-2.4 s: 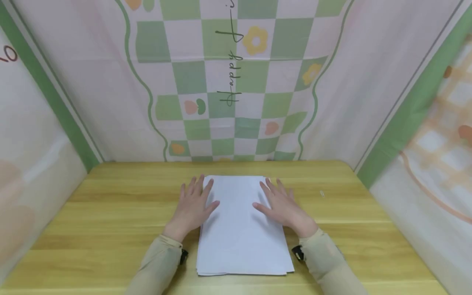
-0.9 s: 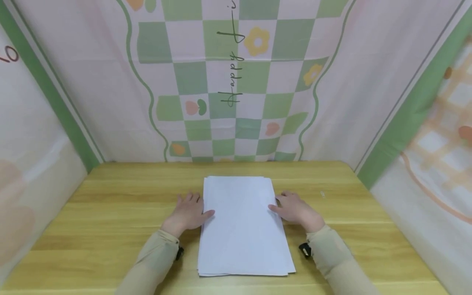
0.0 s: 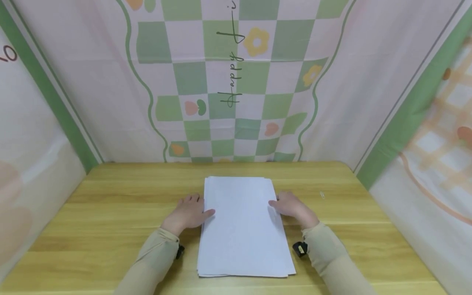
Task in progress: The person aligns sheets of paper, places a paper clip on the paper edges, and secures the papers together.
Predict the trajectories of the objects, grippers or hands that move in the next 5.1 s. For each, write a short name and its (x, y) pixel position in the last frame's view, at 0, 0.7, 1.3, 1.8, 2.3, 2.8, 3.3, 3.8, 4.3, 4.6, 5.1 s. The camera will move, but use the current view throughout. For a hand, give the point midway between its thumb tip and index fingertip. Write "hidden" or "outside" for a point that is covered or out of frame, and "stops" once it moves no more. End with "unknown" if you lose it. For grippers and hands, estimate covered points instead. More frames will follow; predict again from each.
left hand: (218, 204) (219, 205) (220, 206) (221, 206) (222, 206) (223, 207) (222, 206) (223, 205) (223, 212) (224, 210) (221, 205)
right hand: (283, 206) (284, 205) (285, 204) (285, 203) (282, 202) (283, 203) (284, 201) (283, 198) (281, 197) stops

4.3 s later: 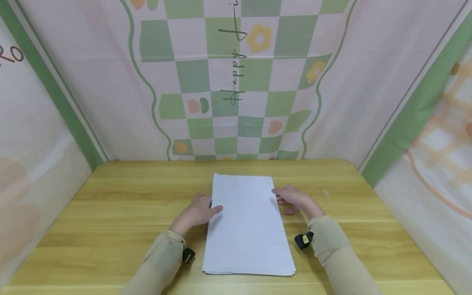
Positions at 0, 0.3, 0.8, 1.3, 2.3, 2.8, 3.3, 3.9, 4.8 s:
stack of white paper sheets: (246, 222) (246, 221) (246, 222) (246, 223) (246, 225) (245, 226) (243, 218) (243, 210) (243, 196)
left hand: (226, 210) (227, 208) (224, 203) (223, 197) (227, 203) (225, 201) (222, 198) (220, 189) (219, 177)
right hand: (285, 195) (284, 195) (282, 194) (282, 193) (280, 201) (280, 203) (278, 199) (280, 186) (284, 174)

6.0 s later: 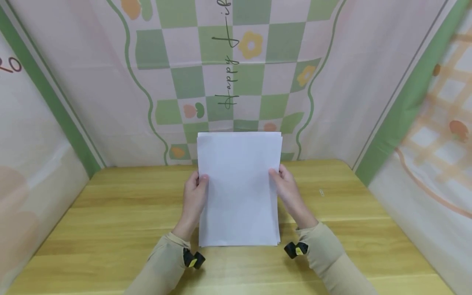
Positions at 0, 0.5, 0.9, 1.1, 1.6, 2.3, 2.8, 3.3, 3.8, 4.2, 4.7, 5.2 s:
stack of white paper sheets: (239, 189) (240, 186) (240, 184) (239, 182) (239, 179) (240, 176) (240, 179) (241, 179) (241, 178) (240, 178) (239, 175) (240, 173)

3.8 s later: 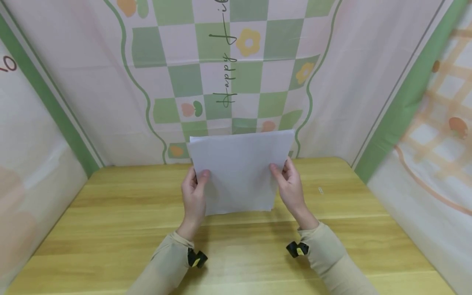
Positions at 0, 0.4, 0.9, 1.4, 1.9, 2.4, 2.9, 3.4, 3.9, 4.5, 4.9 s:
left hand: (217, 167) (216, 169) (216, 170) (216, 171) (216, 172) (216, 171) (215, 172) (217, 180) (221, 186) stops
right hand: (283, 158) (282, 160) (278, 164) (277, 165) (277, 165) (278, 164) (276, 165) (274, 172) (274, 182) (272, 179) (271, 179)

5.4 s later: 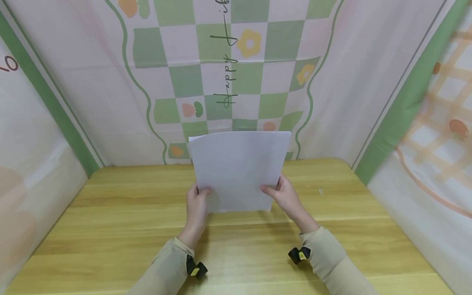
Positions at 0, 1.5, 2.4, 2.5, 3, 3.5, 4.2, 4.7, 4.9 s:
left hand: (220, 184) (217, 177) (216, 174) (216, 174) (215, 173) (214, 172) (211, 167) stops
right hand: (272, 177) (272, 170) (273, 169) (273, 168) (273, 168) (274, 167) (275, 163) stops

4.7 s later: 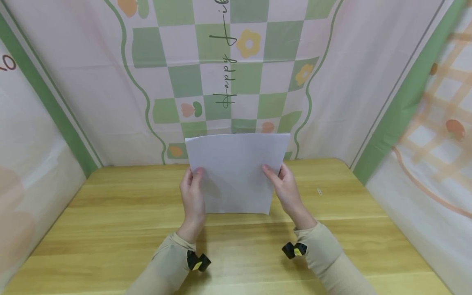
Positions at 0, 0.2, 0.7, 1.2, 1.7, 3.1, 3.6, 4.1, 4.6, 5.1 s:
left hand: (210, 165) (210, 165) (208, 163) (207, 161) (207, 160) (205, 151) (207, 150) (206, 150) (205, 152) (203, 149)
right hand: (274, 162) (274, 160) (276, 156) (277, 153) (276, 151) (278, 144) (279, 144) (278, 145) (279, 144) (282, 141)

